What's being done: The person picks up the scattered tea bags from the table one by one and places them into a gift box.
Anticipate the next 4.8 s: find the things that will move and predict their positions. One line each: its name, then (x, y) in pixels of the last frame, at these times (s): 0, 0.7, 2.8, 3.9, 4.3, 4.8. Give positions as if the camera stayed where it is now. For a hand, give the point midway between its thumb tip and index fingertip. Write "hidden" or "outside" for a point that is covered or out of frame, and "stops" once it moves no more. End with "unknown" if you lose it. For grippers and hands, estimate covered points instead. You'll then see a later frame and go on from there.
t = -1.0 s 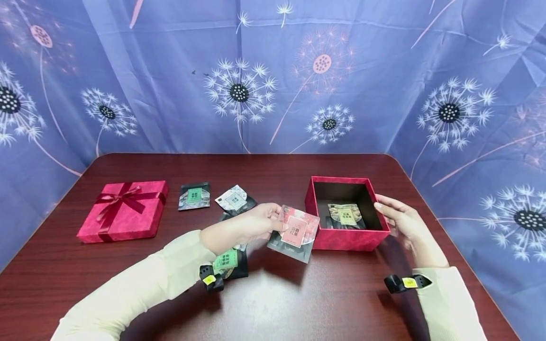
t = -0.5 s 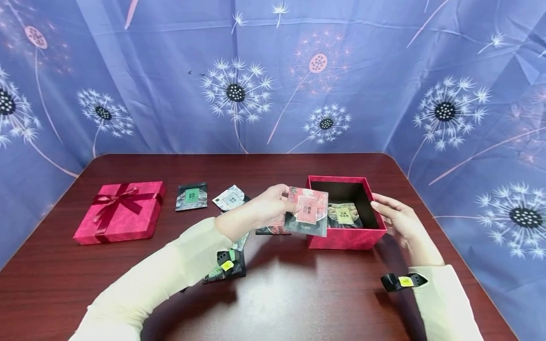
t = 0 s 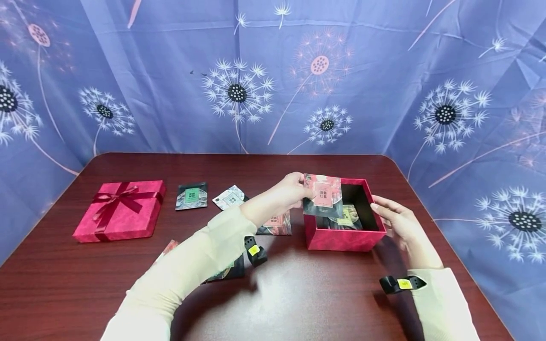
pink and black tea bag: (322, 196) (337, 189) (334, 214) stops
left hand: (317, 190) (331, 186) (332, 190) (306, 189) (295, 203) (276, 215)

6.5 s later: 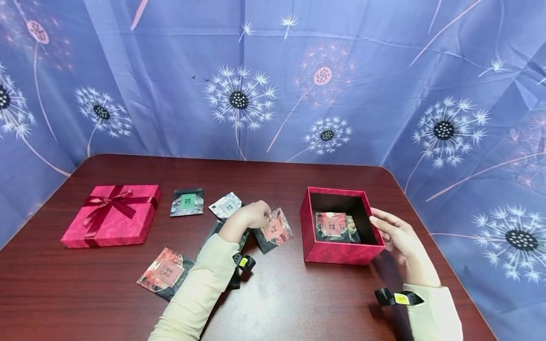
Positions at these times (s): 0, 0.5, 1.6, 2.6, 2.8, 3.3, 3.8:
salmon-red and black tea bag: (274, 231) (274, 224) (276, 195) (310, 197) (318, 198) (335, 209) (342, 215)
left hand: (268, 225) (263, 216) (267, 195) (296, 196) (302, 197) (321, 204) (335, 207)

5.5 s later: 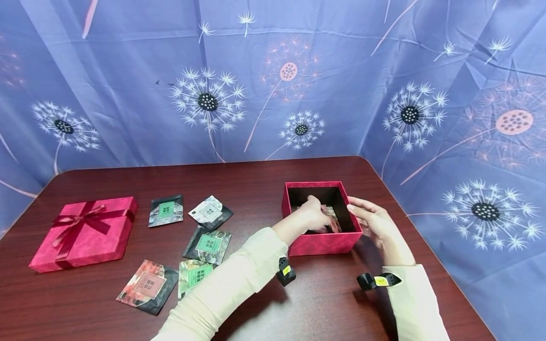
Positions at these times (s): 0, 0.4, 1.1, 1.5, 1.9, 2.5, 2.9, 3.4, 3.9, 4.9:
green and black tea bag: (207, 245) (207, 245) (207, 245) (207, 245) (207, 245) (207, 245) (207, 245) (192, 247) stops

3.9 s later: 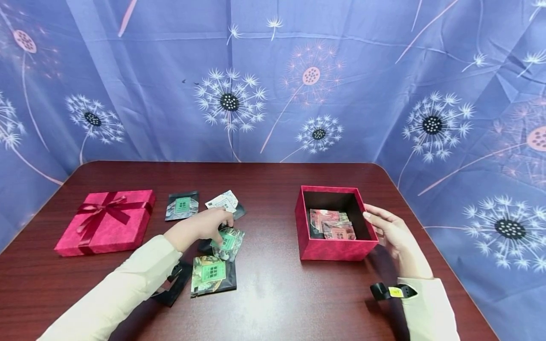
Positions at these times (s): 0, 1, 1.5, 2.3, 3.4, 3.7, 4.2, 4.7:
green and black tea bag: (223, 243) (220, 242) (223, 238) (233, 229) (259, 217) (272, 207) (297, 199) (319, 202)
left hand: (231, 237) (226, 234) (223, 230) (228, 221) (247, 211) (259, 203) (283, 194) (306, 197)

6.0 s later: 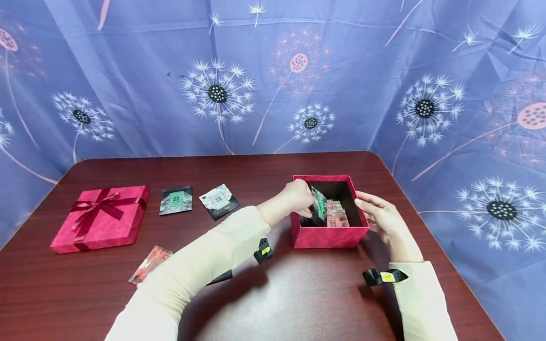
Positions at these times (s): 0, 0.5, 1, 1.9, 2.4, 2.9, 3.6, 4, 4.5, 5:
green and black tea bag: (316, 207) (318, 212) (317, 216) (312, 219) stops
green, yellow and black tea bag: (222, 278) (222, 278) (222, 278) (222, 278) (222, 278) (222, 278) (222, 278) (222, 278) (188, 261) (185, 260)
left hand: (317, 204) (318, 205) (322, 205) (303, 192) (275, 193) (249, 212) (221, 242) (213, 256) (213, 256) (210, 262)

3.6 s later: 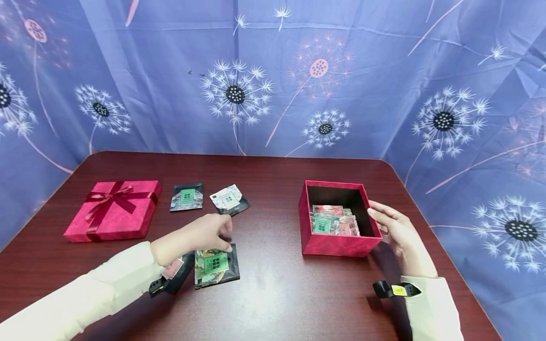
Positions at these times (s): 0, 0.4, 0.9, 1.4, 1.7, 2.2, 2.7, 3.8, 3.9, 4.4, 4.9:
green, yellow and black tea bag: (217, 265) (217, 265) (217, 266) (216, 266) (216, 266) (215, 262) (219, 257) (245, 236) (250, 234) (269, 219) (294, 204)
left hand: (233, 242) (224, 256) (224, 256) (220, 262) (220, 262) (216, 256) (219, 252) (243, 229) (246, 228) (262, 214) (285, 203)

